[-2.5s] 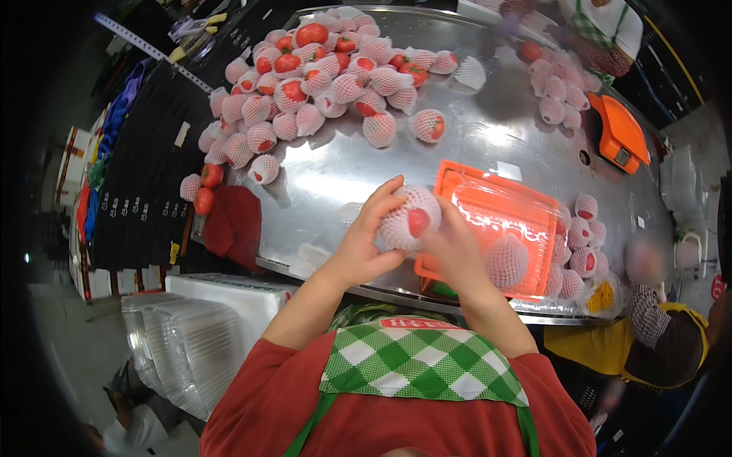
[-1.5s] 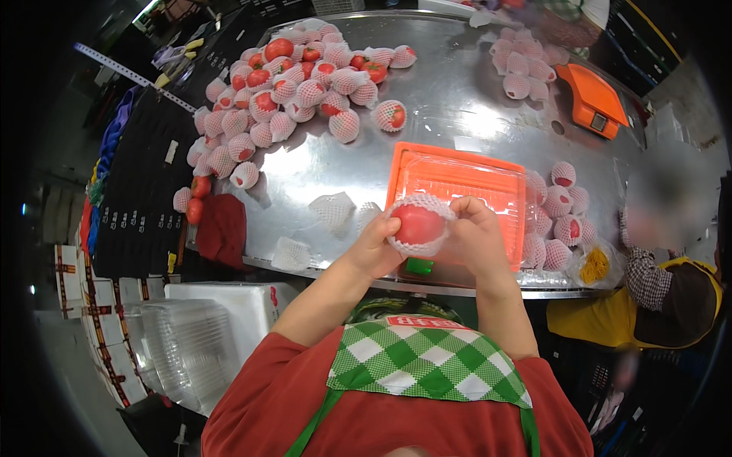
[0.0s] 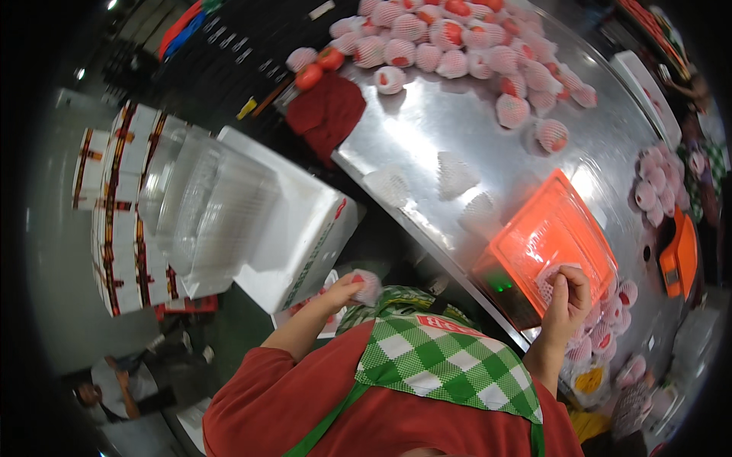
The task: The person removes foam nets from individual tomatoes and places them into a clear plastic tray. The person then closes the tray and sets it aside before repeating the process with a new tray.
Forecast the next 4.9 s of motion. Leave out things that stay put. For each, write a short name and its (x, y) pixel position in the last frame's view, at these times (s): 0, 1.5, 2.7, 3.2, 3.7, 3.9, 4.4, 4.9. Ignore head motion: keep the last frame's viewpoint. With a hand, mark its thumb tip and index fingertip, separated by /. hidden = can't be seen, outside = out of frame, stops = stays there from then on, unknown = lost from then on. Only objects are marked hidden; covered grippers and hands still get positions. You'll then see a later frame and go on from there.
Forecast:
tomato in white foam net: (390, 80) (449, 107) (532, 262) (543, 274) (542, 272) (548, 285) (543, 259) (548, 259)
left hand: (365, 287)/(367, 278) (428, 113)/(445, 95) (530, 255)/(530, 232) (522, 272)/(534, 246) (514, 244)/(517, 250) (527, 283)/(539, 274) (532, 245)/(544, 238) (525, 273)/(538, 234)
right hand: (559, 276)/(560, 269) (554, 273)/(555, 266) (561, 278)/(555, 271) (564, 279)/(551, 253) (557, 277)/(544, 251) (519, 285)/(560, 262) (534, 278)/(572, 268) (550, 288)/(555, 285)

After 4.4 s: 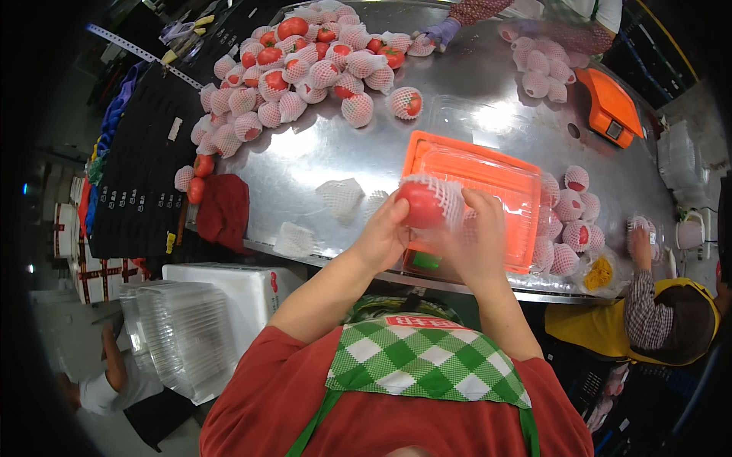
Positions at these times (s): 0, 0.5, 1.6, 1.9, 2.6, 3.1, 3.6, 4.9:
tomato in white foam net: (429, 203) (428, 202) (457, 211) (447, 209) (466, 183) (465, 195) (464, 203) (428, 226)
left hand: (403, 199)/(430, 185) (415, 228)/(415, 185) (453, 254)/(445, 247) (420, 222)/(416, 216) (447, 182)/(444, 174) (431, 154)/(435, 158) (453, 203)/(460, 173) (418, 225)/(414, 206)
right hand: (445, 225)/(467, 190) (459, 223)/(463, 218) (453, 230)/(470, 186) (441, 228)/(451, 190) (461, 202)/(485, 167) (502, 188)/(468, 174) (487, 196)/(470, 177) (449, 205)/(421, 194)

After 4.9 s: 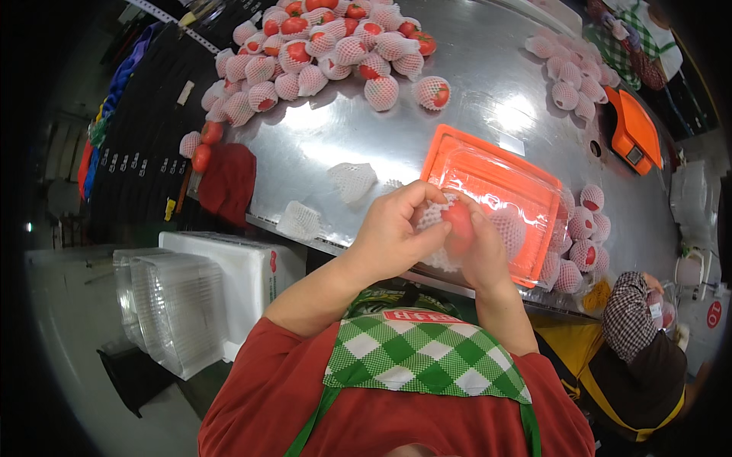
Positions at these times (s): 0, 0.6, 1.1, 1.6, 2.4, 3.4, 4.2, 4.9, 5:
tomato in white foam net: (451, 228) (422, 229) (348, 271) (314, 352) hidden hidden hidden hidden hidden
tomato in white foam net: (238, 109) (238, 109) (238, 109) (238, 109) (238, 109) (253, 132) (421, 202) (424, 216) (422, 218)
tomato in white foam net: (262, 96) (262, 96) (262, 96) (262, 96) (270, 95) (284, 120) stops
left hand: (441, 227)/(440, 207) (428, 266)/(412, 204) (365, 287)/(338, 257) (326, 347)/(312, 349) (280, 100)/(263, 90) (262, 138)/(241, 134) (424, 238)/(404, 159) (424, 223)/(410, 174) (424, 228)/(410, 177)
right hand: (475, 211)/(446, 193) (444, 214)/(425, 194) (357, 260)/(348, 244) (380, 280)/(371, 259) (497, 240)/(488, 232) (447, 228)/(439, 220) (446, 206)/(450, 173) (451, 219)/(457, 189) (452, 219)/(455, 191)

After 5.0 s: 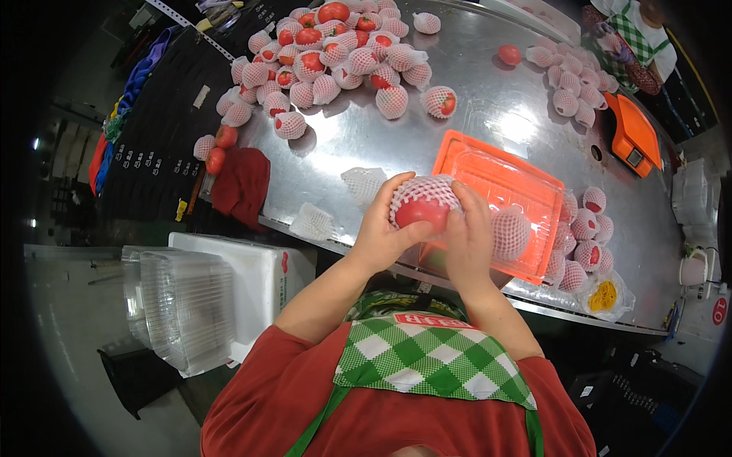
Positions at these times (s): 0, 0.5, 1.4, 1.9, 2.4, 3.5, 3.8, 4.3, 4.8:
tomato in white foam net: (424, 208) (419, 217) (412, 201) (412, 207) (397, 207) (323, 348) hidden hidden hidden
tomato in white foam net: (291, 125) (291, 125) (291, 125) (291, 125) (291, 125) (291, 125) (291, 125) (290, 132) (377, 174)
left hand: (425, 221)/(412, 175) (420, 237)/(411, 191) (395, 211)/(405, 179) (370, 189)/(413, 186) (377, 209)/(392, 186) (332, 336)/(335, 338) (315, 192)/(307, 181) (299, 124)/(280, 119) (371, 188)/(363, 140)
right hand: (452, 212)/(454, 187) (452, 209)/(452, 201) (433, 225)/(441, 220) (467, 206)/(457, 204) (429, 221)/(429, 220) (373, 256)/(374, 257) (393, 250)/(393, 249) (439, 239)/(433, 233) (421, 186)/(415, 179)

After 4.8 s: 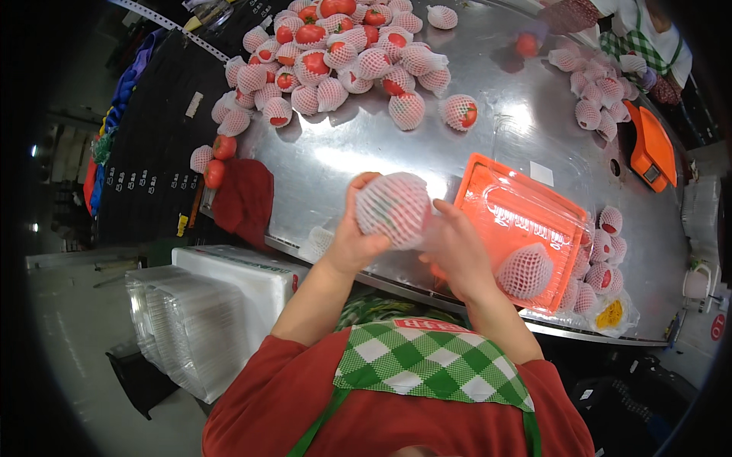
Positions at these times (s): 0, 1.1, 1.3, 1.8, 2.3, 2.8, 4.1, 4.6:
tomato in white foam net: (392, 210) (434, 245) (418, 252) (358, 342) hidden hidden hidden hidden
tomato in white foam net: (277, 112) (277, 112) (277, 112) (277, 112) (277, 112) (279, 108) (431, 229) (441, 246)
left hand: (388, 233)/(376, 169) (409, 242)/(423, 213) (398, 256)/(405, 221) (351, 340)/(351, 333) (359, 311)/(363, 311) (291, 118)/(272, 99) (410, 222)/(425, 193) (452, 278)/(424, 206)
right hand: (441, 226)/(432, 212) (468, 232)/(462, 230) (452, 238)/(449, 234) (392, 285)/(389, 273) (406, 299)/(404, 286) (452, 261)/(448, 249) (436, 261)/(458, 215) (460, 245)/(469, 232)

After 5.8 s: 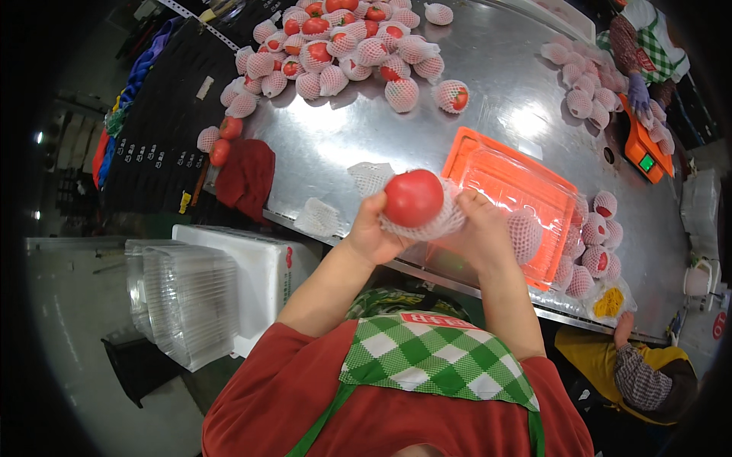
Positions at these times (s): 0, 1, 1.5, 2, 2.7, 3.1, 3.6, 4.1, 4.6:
tomato in white foam net: (416, 201) (438, 212) (462, 201) (457, 193) (476, 211) (510, 188) (499, 187) stops
tomato in white foam net: (401, 94) (401, 94) (401, 94) (401, 94) (401, 94) (401, 94) (401, 94) (399, 91) (427, 134)
left hand: (385, 191)/(425, 180) (393, 165)/(416, 180) (431, 215)/(430, 172) (449, 208)/(436, 167) (456, 216)/(463, 177) (479, 199)/(490, 172) (454, 190)/(455, 177) (406, 105)/(395, 77) (398, 120)/(425, 119)
right hand: (460, 196)/(455, 197) (447, 234)/(444, 180) (456, 211)/(465, 175) (445, 222)/(486, 191) (474, 234)/(481, 227) (483, 218)/(488, 208) (502, 239)/(512, 225) (499, 242)/(509, 231) (491, 223)/(505, 202)

